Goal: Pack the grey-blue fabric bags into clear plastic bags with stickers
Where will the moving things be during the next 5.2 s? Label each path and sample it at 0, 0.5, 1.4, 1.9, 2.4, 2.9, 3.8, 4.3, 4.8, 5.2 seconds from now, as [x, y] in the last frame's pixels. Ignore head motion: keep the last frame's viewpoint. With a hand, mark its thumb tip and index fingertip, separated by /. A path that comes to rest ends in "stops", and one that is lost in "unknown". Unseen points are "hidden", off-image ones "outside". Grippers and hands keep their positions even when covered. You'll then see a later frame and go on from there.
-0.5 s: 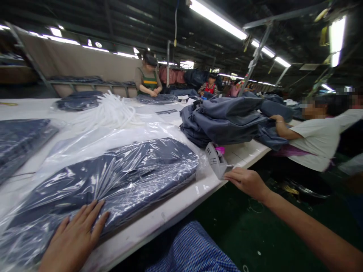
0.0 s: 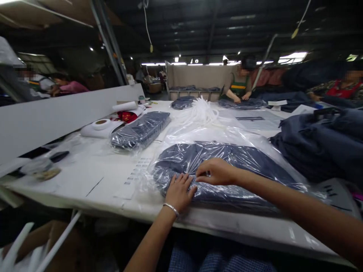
grey-blue fabric bag in clear plastic: [227, 172] [227, 172] [227, 172] [227, 172] [227, 172] [227, 172] [228, 168] [211, 140] [233, 193] [229, 180]
piece of clear tape: [196, 179] [174, 170] hidden hidden hidden hidden hidden hidden hidden hidden
left hand: [196, 188]/[193, 178] [196, 188]/[193, 177] [195, 186]/[193, 175] [185, 171]/[184, 166] [169, 156]/[168, 157] [173, 173]/[174, 169] [206, 185]/[214, 174] [191, 162]/[181, 159] [240, 227]/[233, 220] [169, 205]/[171, 201]
right hand: [197, 180]/[196, 180] [174, 173]/[178, 169] [204, 185]/[199, 184] [236, 204]/[229, 203] [234, 208]/[233, 208] [235, 209]/[234, 210] [233, 184]/[237, 179] [282, 132]/[291, 117] [226, 150]/[226, 145] [205, 164]/[200, 159]

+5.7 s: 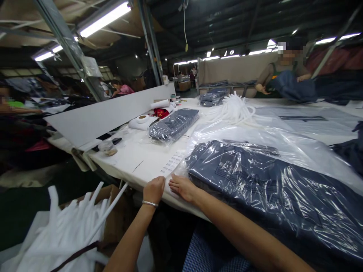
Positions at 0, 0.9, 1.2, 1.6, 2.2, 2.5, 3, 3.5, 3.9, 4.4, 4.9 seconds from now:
white sheet of barcode stickers: [171, 168] [171, 177] [171, 175] [168, 176] [170, 169] stops
small white barcode sticker: hidden hidden [166, 181] [159, 180] [150, 176] [188, 181] [257, 200] [277, 198] [269, 167] [255, 168] [255, 171]
left hand: [165, 180]/[165, 184] [168, 187]/[167, 180] [167, 188]/[168, 180] [160, 181]/[157, 177] [148, 180]/[142, 176] [187, 184]/[182, 176] [245, 212]/[257, 201] [269, 197]/[259, 179] [270, 165]/[259, 156] [254, 167]/[252, 158] [251, 168]/[252, 160]
right hand: [170, 173]/[170, 178] [171, 183]/[172, 184] [171, 183]/[172, 183] [171, 180]/[171, 181] [174, 187]/[178, 175] [207, 197]/[204, 187] [263, 208]/[256, 197] [289, 204]/[280, 199] [275, 168]/[273, 169] [263, 170]/[261, 162] [262, 172]/[260, 166]

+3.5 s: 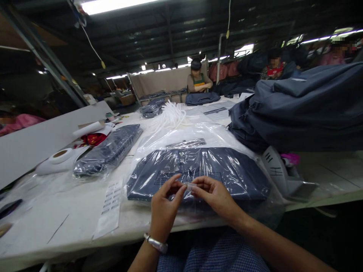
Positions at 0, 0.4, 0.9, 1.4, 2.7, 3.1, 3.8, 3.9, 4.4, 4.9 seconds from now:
small white barcode sticker: [189, 186] [187, 161] [188, 163] [189, 165] [191, 164] [195, 161] stops
left hand: [185, 188]/[179, 176] [185, 160]/[182, 154] [186, 163]/[184, 156] [186, 165]/[185, 157] [187, 165]/[189, 161] [192, 168]/[196, 159] [193, 168]/[197, 157] stops
right hand: [192, 188]/[192, 185] [189, 160]/[191, 161] [193, 162]/[191, 156] [193, 164]/[192, 159] [196, 160]/[193, 157] [198, 161]/[195, 160] [199, 162]/[198, 165] stops

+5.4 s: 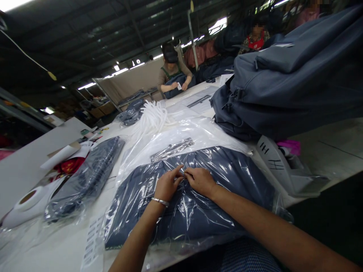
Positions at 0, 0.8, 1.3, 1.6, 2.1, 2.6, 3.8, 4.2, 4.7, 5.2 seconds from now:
left hand: [181, 179]/[183, 166] [181, 178]/[182, 165] [183, 178]/[179, 165] [182, 178]/[179, 166] [182, 177]/[180, 167] [181, 176]/[182, 167] [181, 180]/[180, 166] [182, 178]/[179, 166] [181, 177]/[177, 167] [181, 176]/[176, 167]
right hand: [186, 174]/[186, 176] [186, 174]/[186, 176] [186, 175]/[186, 176] [186, 175]/[186, 176] [184, 181]/[183, 178] stops

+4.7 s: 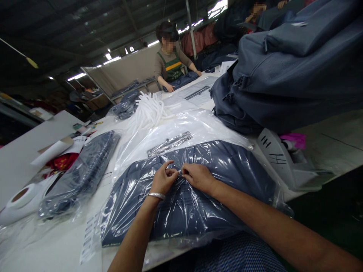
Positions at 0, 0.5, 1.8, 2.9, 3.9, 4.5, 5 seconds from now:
left hand: [179, 172]/[175, 162] [179, 172]/[174, 163] [178, 171]/[175, 163] [171, 175]/[172, 168] [178, 174]/[181, 170] [172, 178]/[173, 174] [174, 179]/[174, 177]
right hand: [185, 176]/[184, 175] [185, 176]/[184, 175] [180, 177]/[182, 174] [183, 175]/[183, 176] [187, 174]/[183, 166] [186, 179]/[182, 180] [185, 180]/[183, 181]

